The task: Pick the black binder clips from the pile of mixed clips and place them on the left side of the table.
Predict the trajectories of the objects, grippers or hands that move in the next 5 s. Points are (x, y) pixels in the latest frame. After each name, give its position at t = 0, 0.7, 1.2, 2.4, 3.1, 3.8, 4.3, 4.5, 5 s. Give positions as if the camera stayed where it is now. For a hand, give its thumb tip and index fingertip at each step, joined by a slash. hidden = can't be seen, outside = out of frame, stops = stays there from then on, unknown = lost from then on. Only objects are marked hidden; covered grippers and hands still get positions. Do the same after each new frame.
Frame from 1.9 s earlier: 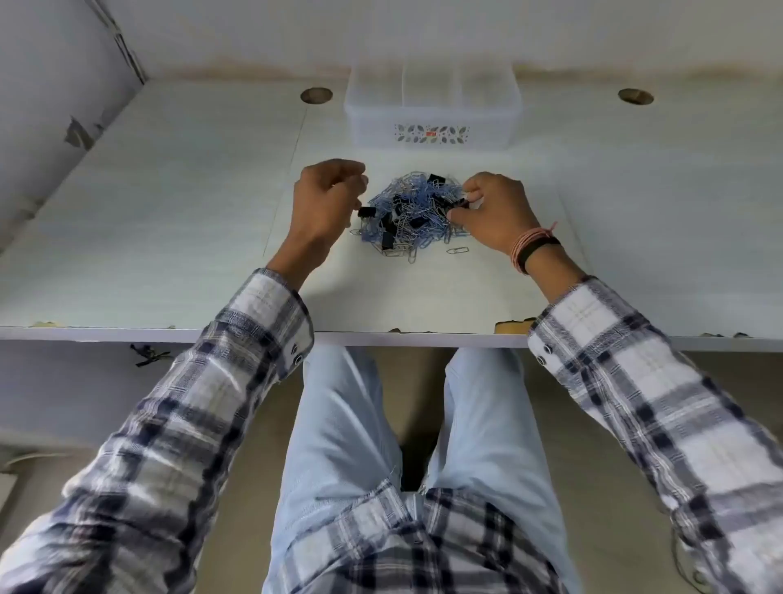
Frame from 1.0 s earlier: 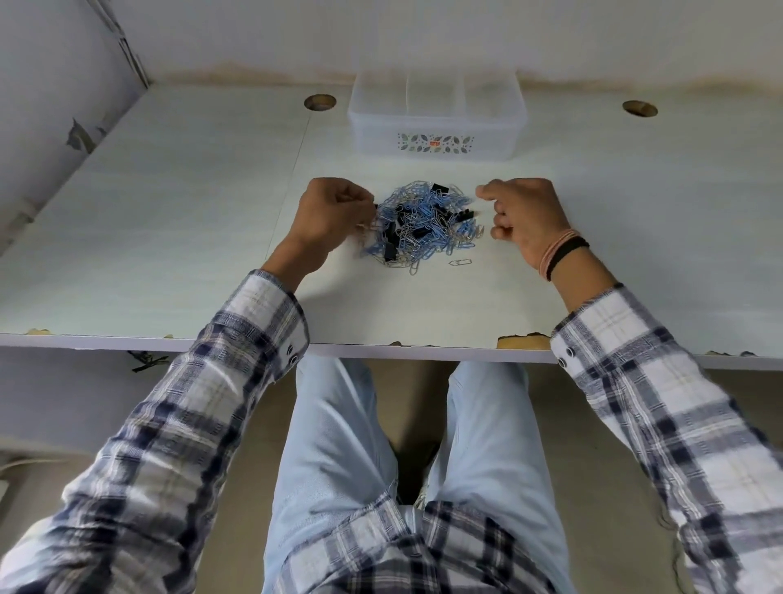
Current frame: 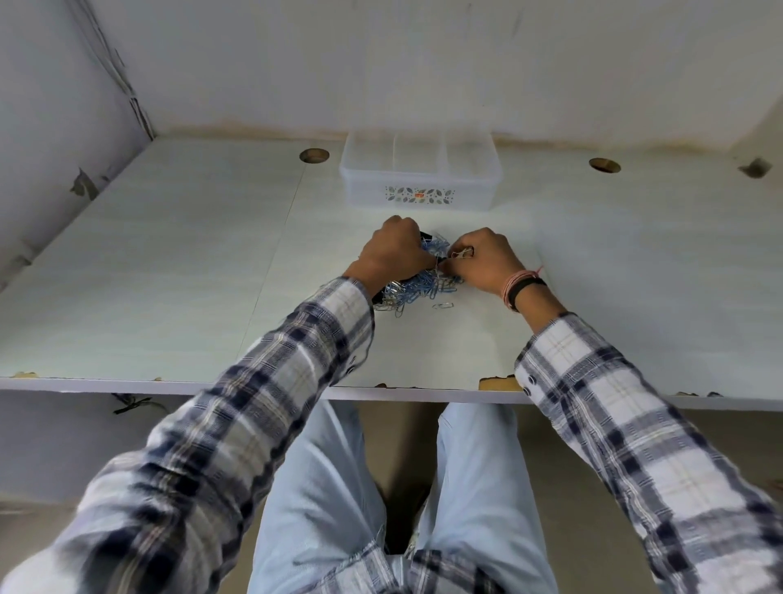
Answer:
bunch of black binder clips: hidden hidden hidden hidden (392, 256) (397, 250) (400, 245) (401, 249) (383, 239)
bunch of black binder clips: (455, 255) (513, 240) (526, 248) hidden hidden hidden hidden hidden hidden
left hand: (432, 261)/(412, 262) (451, 258)/(421, 258) (455, 231)/(432, 250) (386, 252)/(382, 257) (396, 265)/(387, 251) (392, 257)/(392, 250) (393, 251)/(394, 242) (395, 254)/(403, 228) (407, 242)/(390, 253)
right hand: (440, 264)/(448, 258) (508, 223)/(506, 227) (518, 220)/(518, 228) (420, 243)/(427, 243) (416, 255)/(432, 258) (419, 268)/(418, 260) (417, 266)/(411, 253) (415, 270)/(420, 260) (442, 237)/(449, 237)

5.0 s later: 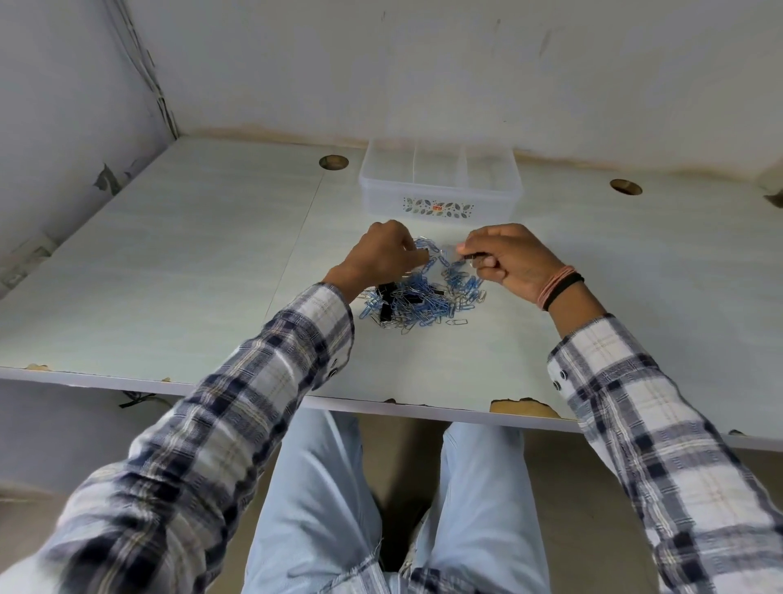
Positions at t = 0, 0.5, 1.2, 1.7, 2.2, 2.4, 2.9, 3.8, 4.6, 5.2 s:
bunch of black binder clips: (400, 253) (380, 241) (347, 237) stops
bunch of black binder clips: hidden (527, 257) (516, 259) (508, 261) stops
bunch of black binder clips: (387, 291) (387, 291) (387, 291) (387, 291) (389, 287) (393, 292) (395, 290) hidden (407, 291) hidden
left hand: (422, 255)/(405, 264) (388, 215)/(380, 231) (362, 242)/(350, 241) (375, 238)/(376, 230) (378, 280)/(401, 270) (383, 284)/(398, 271) (389, 276)/(399, 265) (397, 295)/(404, 271) (392, 281)/(412, 281) (393, 286)/(408, 285)
right hand: (459, 252)/(467, 253) (514, 228)/(516, 239) (512, 256)/(511, 245) (476, 258)/(473, 242) (439, 283)/(436, 276) (453, 271)/(448, 263) (441, 296)/(439, 278) (448, 283)/(437, 280) (429, 301)/(431, 288) (424, 301)/(428, 288)

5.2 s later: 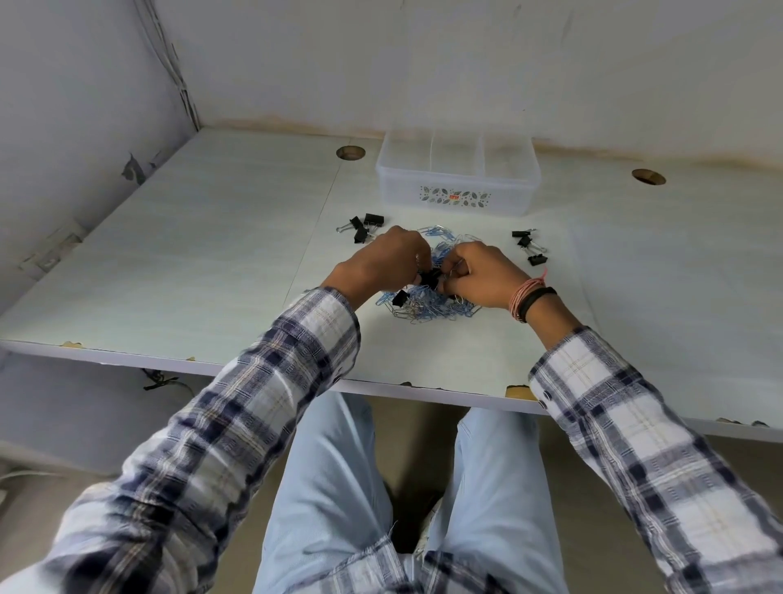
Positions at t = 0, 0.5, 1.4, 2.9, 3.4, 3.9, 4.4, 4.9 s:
bunch of black binder clips: hidden hidden (424, 249) hidden hidden (386, 253) (394, 261) (395, 261)
bunch of black binder clips: (436, 277) (474, 259) (472, 245) hidden hidden (488, 249) hidden hidden
left hand: (409, 274)/(424, 273) (418, 273)/(410, 276) (434, 262)/(429, 249) (430, 282)/(420, 282) (444, 272)/(420, 283) (397, 225)/(401, 241) (395, 250)/(389, 255) (399, 263)/(388, 254)
right hand: (440, 289)/(444, 276) (463, 250)/(467, 241) (460, 258)/(464, 241) (446, 283)/(454, 266) (454, 276)/(463, 273) (486, 255)/(485, 246) (462, 252)/(462, 245) (458, 259)/(455, 252)

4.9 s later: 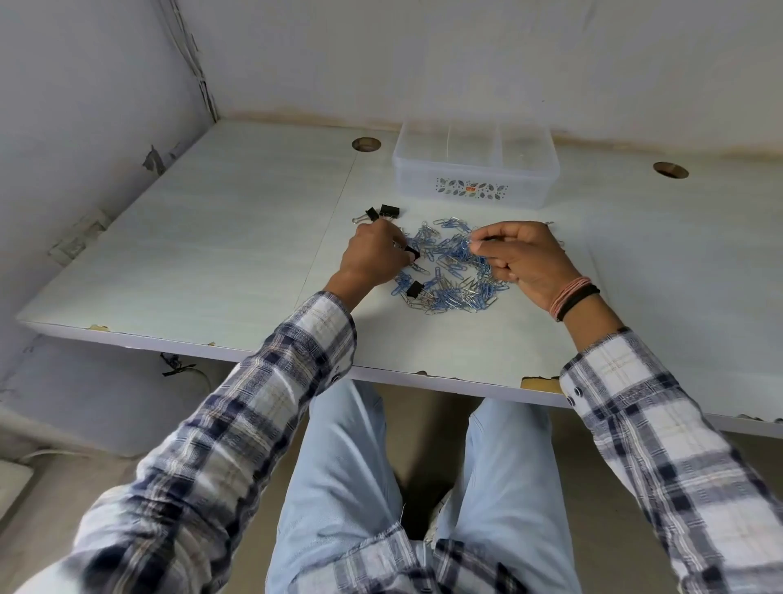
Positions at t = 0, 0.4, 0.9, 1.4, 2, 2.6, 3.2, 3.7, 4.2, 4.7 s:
bunch of black binder clips: (410, 252) (413, 247) (414, 266) (415, 253) (417, 235) (433, 255) hidden hidden (377, 247) (374, 245)
bunch of black binder clips: hidden hidden hidden hidden (517, 256) (508, 241) (509, 247) (515, 263) (430, 280) (463, 262)
left hand: (414, 254)/(403, 245) (426, 255)/(413, 244) (424, 258)/(413, 260) (428, 274)/(414, 270) (423, 227)/(434, 234) (452, 233)/(457, 243) (458, 246)/(452, 256) (441, 229)/(435, 248) (398, 213)/(391, 238) (389, 218)/(386, 236)
right hand: (475, 251)/(471, 244) (483, 250)/(476, 244) (483, 250)/(479, 242) (489, 251)/(484, 245) (493, 243)/(487, 232) (486, 244)/(482, 234) (477, 250)/(477, 240) (494, 248)/(487, 245) (407, 298)/(423, 290) (450, 251)/(455, 256)

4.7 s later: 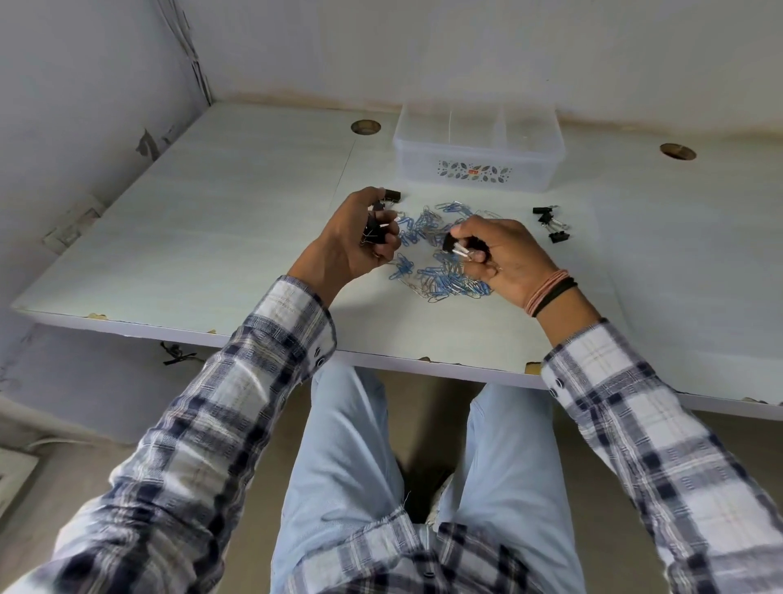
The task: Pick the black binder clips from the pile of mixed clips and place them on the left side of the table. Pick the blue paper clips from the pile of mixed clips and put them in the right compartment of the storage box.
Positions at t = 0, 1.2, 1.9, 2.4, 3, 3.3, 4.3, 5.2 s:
bunch of black binder clips: (374, 230) (375, 235) (372, 227) (363, 197) (360, 202) stops
bunch of black binder clips: (465, 246) (470, 258) (526, 225) (586, 218) hidden hidden (573, 226) (573, 226)
bunch of blue and silver paper clips: (438, 229) (438, 229) (438, 229) (438, 229) (438, 229) (438, 229) (465, 240) (476, 237)
pile of blue and silver paper clips: (445, 280) (445, 280) (445, 280) (445, 280) (445, 280) (445, 280) (452, 276) (458, 268)
left hand: (389, 202)/(387, 221) (385, 210)/(388, 222) (379, 201)/(386, 214) (387, 194)/(372, 194) (380, 185)/(391, 181) (414, 223)/(420, 221) (429, 276)/(439, 224) (443, 243)/(449, 232)
right hand: (452, 235)/(457, 241) (442, 283)/(445, 275) (532, 211)/(509, 200) (570, 212)/(570, 203) (548, 206)/(539, 195) (515, 233)/(504, 229) (494, 270)/(497, 232) (493, 235)/(488, 231)

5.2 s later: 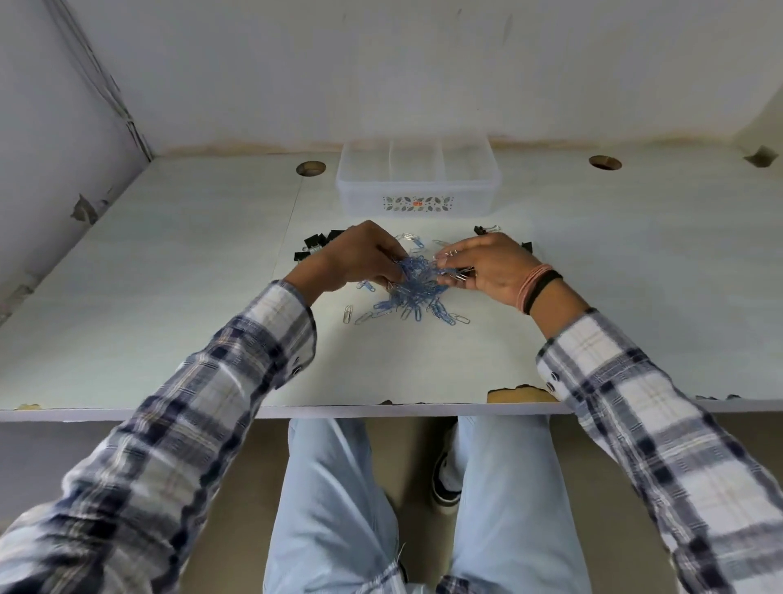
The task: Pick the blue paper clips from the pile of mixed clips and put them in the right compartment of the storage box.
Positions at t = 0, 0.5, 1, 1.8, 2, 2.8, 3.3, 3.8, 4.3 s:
bunch of blue and silver paper clips: (423, 272) (453, 230) (478, 138) (466, 195) stops
pile of blue and silver paper clips: (414, 301) (413, 292) (413, 292) (413, 292) (413, 292) (418, 296) (411, 287) (416, 287) (408, 280)
left hand: (396, 279)/(402, 266) (421, 239)/(426, 231) (456, 147)/(453, 142) (407, 233)/(411, 231) (402, 240)/(420, 240) (381, 288)/(395, 266) (374, 319)/(391, 267) (394, 301)/(401, 261) (392, 302)/(397, 243)
right hand: (442, 266)/(438, 262) (470, 227)/(465, 229) (483, 139)/(477, 134) (478, 250)/(477, 254) (456, 254)/(446, 262) (444, 292)/(436, 283) (472, 361)/(466, 318) (427, 322)/(436, 282) (408, 309)/(417, 256)

